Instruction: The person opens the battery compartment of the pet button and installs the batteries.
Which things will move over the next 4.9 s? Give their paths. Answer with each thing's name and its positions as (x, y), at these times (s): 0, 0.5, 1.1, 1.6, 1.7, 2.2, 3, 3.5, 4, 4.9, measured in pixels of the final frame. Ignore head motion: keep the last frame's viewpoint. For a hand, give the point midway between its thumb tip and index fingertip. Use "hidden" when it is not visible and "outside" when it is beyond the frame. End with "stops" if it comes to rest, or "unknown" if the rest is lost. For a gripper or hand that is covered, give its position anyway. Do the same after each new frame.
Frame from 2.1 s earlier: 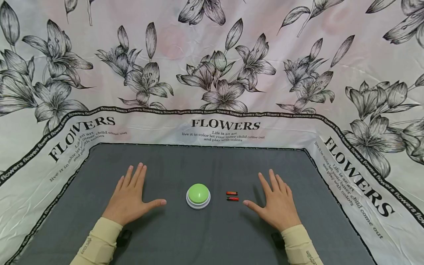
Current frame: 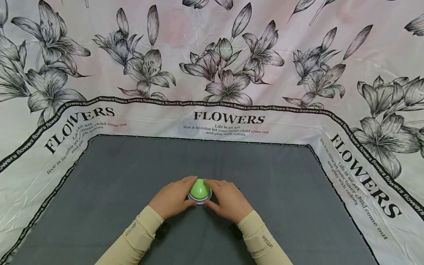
right hand: (207, 191) (208, 193) (208, 187) (208, 181) (208, 181) (205, 184) (202, 193) stops

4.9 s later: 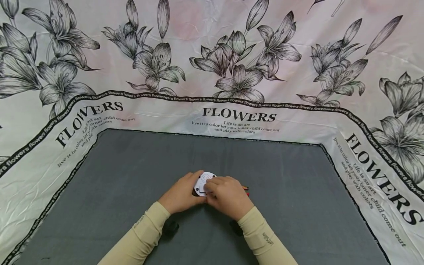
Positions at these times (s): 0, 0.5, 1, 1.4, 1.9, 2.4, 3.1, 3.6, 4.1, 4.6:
red and black battery: (245, 188) (245, 188) (245, 188) (245, 188) (245, 188) (242, 188) (216, 184) (207, 188) stops
white battery cover: (205, 188) (206, 188) (209, 187) (257, 186) (275, 195) stops
right hand: (210, 192) (212, 194) (218, 190) (262, 192) (270, 194) (246, 187) (221, 185) (212, 187) stops

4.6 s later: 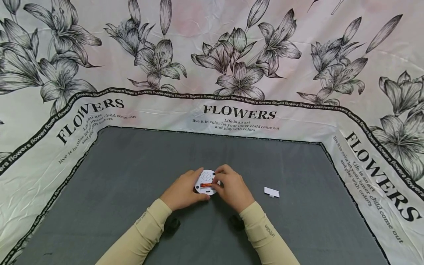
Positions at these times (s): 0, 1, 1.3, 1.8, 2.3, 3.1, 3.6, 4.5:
red and black battery: hidden (239, 188) (241, 189) (225, 185) (219, 185) (209, 185) stops
right hand: (215, 184) (239, 189) (242, 190) (227, 185) (207, 187) (206, 185) (211, 184) (254, 188)

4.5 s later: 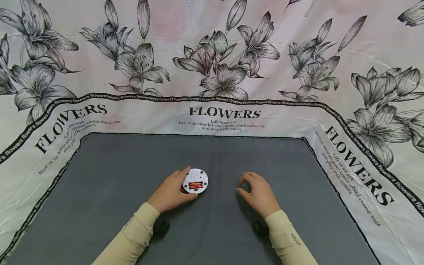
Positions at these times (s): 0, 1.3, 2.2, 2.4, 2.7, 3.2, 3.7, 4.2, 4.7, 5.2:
white battery cover: hidden (259, 189) (200, 183) (194, 186) (189, 186) (190, 186) (190, 186) (192, 187) (197, 191) (198, 188)
right hand: (241, 187) (264, 193) (211, 187) (204, 188) (200, 189) (198, 190) (199, 187) (200, 186) (202, 181) (205, 178)

